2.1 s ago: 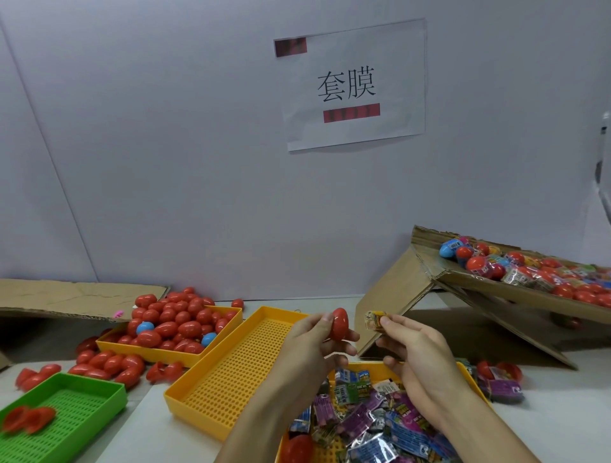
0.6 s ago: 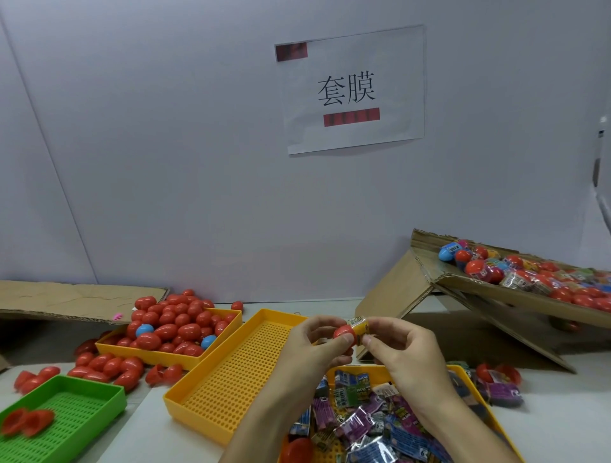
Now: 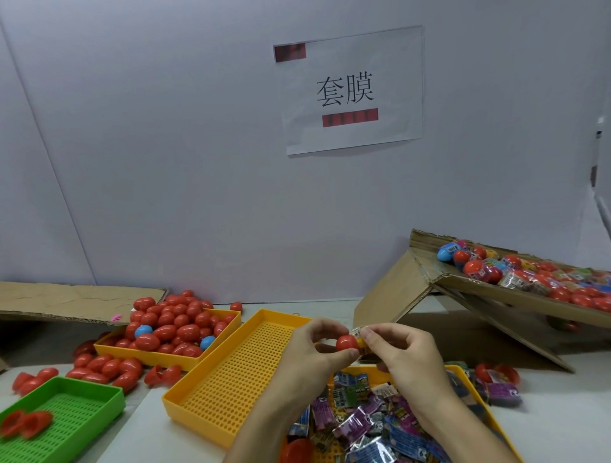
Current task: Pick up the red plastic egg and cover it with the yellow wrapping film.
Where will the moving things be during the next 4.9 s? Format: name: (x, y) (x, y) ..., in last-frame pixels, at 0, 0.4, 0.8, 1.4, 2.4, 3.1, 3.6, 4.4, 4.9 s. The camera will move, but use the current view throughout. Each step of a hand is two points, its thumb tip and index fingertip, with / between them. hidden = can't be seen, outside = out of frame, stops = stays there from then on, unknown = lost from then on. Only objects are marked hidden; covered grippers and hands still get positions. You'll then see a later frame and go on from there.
yellow wrapping film: (359, 338) (359, 338) (358, 336) (354, 327) (351, 328) (346, 335) (350, 332) (355, 334) (358, 335)
left hand: (361, 353)/(350, 334) (361, 354)/(351, 334) (363, 343)/(357, 332) (350, 327)/(350, 326) (363, 328)/(359, 326) (362, 337)/(364, 351) (363, 335)/(363, 356) (357, 328)/(364, 334) (354, 324)/(371, 327)
right hand: (362, 328)/(360, 328) (362, 331)/(359, 330) (361, 334)/(357, 334) (343, 344)/(350, 315) (340, 347)/(349, 312) (338, 355)/(341, 318) (342, 349)/(346, 314) (339, 351)/(339, 320) (348, 339)/(353, 312)

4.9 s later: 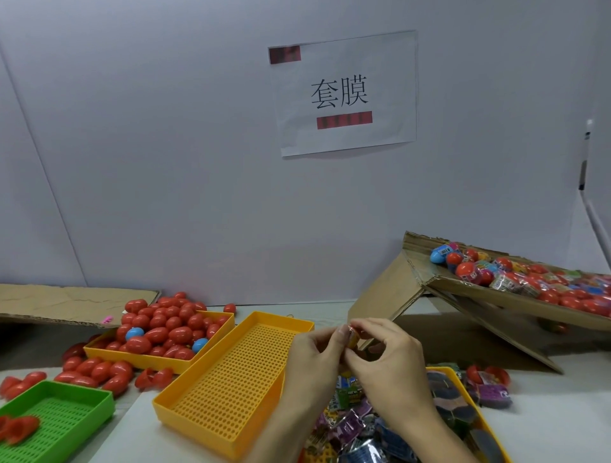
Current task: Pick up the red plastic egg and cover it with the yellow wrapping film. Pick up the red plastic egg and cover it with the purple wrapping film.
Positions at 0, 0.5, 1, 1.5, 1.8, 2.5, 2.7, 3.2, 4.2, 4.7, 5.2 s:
red plastic egg: (349, 338) (342, 338) (340, 337) (344, 331) (346, 332) (346, 330) (349, 328) (324, 334) (439, 260) stops
yellow wrapping film: (351, 337) (343, 335) (341, 334) (339, 331) (346, 335) (346, 330) (349, 327) (326, 336) (437, 259) stops
left hand: (347, 326)/(364, 329) (356, 331)/(366, 330) (358, 332)/(359, 345) (351, 325)/(367, 339) (344, 323)/(367, 338) (339, 322)/(360, 332) (345, 323)/(361, 331) (333, 331)/(327, 331) (331, 279)/(332, 278) (241, 297)/(236, 293) (235, 305)/(237, 296)
right hand: (341, 342)/(346, 314) (342, 349)/(345, 314) (339, 350)/(340, 312) (335, 345)/(342, 305) (332, 345)/(342, 301) (340, 342)/(337, 312) (349, 333)/(338, 310) (361, 335)/(355, 311) (348, 347)/(337, 327) (342, 353)/(325, 337) (353, 340)/(339, 332)

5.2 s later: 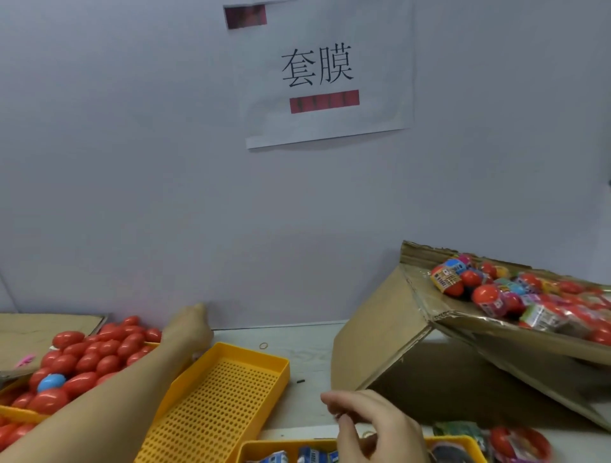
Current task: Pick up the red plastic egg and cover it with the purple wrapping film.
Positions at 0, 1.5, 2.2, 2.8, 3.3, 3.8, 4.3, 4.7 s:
red plastic egg: hidden (276, 386) (286, 423) (280, 407) (285, 412) (291, 414) (290, 407) (282, 402)
purple wrapping film: hidden outside (332, 440) (321, 404) (341, 403) (323, 407) (316, 404) (320, 413)
left hand: (195, 333)/(200, 321) (294, 388)/(283, 363) (335, 402)/(336, 429) (329, 402)/(315, 418) (334, 410)/(323, 419) (319, 388)/(337, 400) (307, 390)/(330, 383) (304, 389)/(321, 395)
right hand: (335, 400)/(313, 397) outside (339, 401)/(336, 393) (342, 380)/(326, 396) (328, 401)/(341, 361) (317, 419)/(332, 359) (314, 418)/(323, 369) (340, 402)/(322, 408)

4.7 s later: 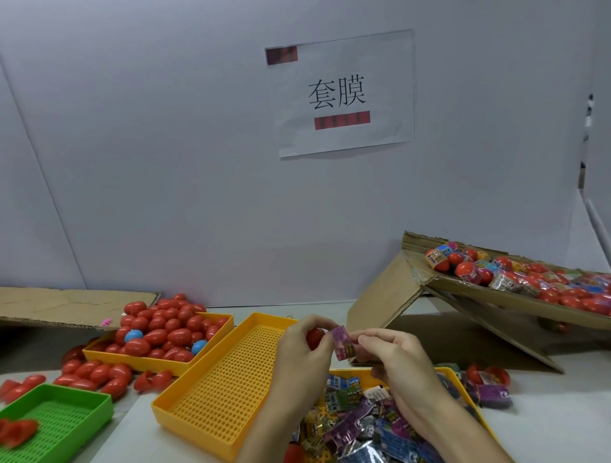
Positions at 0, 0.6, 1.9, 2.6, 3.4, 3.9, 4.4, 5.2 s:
red plastic egg: (315, 338) (314, 337) (323, 349) (302, 339) (304, 343) (317, 344) (320, 346) (322, 348)
purple wrapping film: (343, 343) (342, 339) (350, 324) (331, 331) (337, 337) (354, 332) (354, 340) (355, 341)
left hand: (331, 328)/(344, 330) (334, 325)/(345, 329) (348, 319)/(346, 320) (330, 318)/(326, 319) (331, 318)/(330, 326) (349, 320)/(354, 329) (348, 327)/(352, 330) (351, 331)/(352, 334)
right hand: (356, 338)/(344, 340) (354, 330)/(346, 326) (358, 329)/(347, 313) (346, 334)/(339, 333) (346, 331)/(340, 339) (362, 321)/(351, 328) (357, 325)/(349, 329) (357, 331)/(350, 333)

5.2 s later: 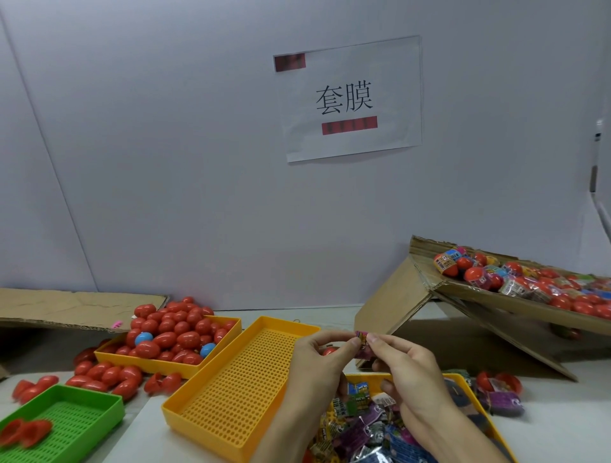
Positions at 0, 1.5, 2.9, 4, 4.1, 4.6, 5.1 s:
red plastic egg: (330, 352) (345, 337) (345, 341) (355, 341) (355, 341) (356, 344) (351, 339)
purple wrapping film: (364, 346) (377, 334) (358, 340) (366, 340) (367, 340) (365, 343) (358, 335)
left hand: (359, 336)/(361, 339) (349, 332)/(342, 328) (361, 345)/(350, 328) (359, 344)/(355, 328) (361, 345)/(355, 330) (371, 343)/(363, 329) (356, 335)/(357, 330)
right hand: (366, 336)/(358, 338) (383, 325)/(378, 324) (366, 331)/(361, 332) (370, 330)/(366, 330) (370, 329)/(366, 329) (368, 333)/(363, 332) (349, 347)/(356, 324)

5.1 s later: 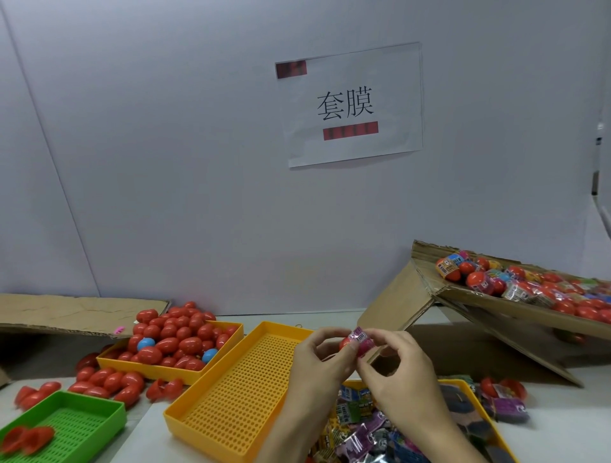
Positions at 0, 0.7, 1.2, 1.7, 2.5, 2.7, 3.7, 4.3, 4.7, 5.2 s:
red plastic egg: (353, 345) (358, 349) (351, 355) (354, 356) (356, 351) (357, 351) (360, 349) (362, 350) (358, 352) (364, 350)
purple wrapping film: (361, 341) (363, 345) (352, 349) (357, 354) (352, 349) (358, 351) (359, 349) (362, 349) (358, 351) (364, 350)
left hand: (358, 341)/(359, 336) (361, 343)/(357, 341) (367, 353)/(372, 361) (351, 334)/(374, 349) (367, 338)/(382, 364) (355, 331)/(383, 352) (343, 332)/(382, 355) (342, 338)/(380, 360) (342, 338)/(369, 354) (362, 339)/(376, 353)
right hand: (352, 353)/(358, 329) (348, 357)/(356, 329) (345, 367)/(347, 329) (341, 368)/(343, 330) (353, 357)/(356, 321) (350, 360)/(354, 322) (349, 361)/(358, 317) (350, 364)/(357, 324) (347, 364)/(354, 325) (352, 360)/(359, 321)

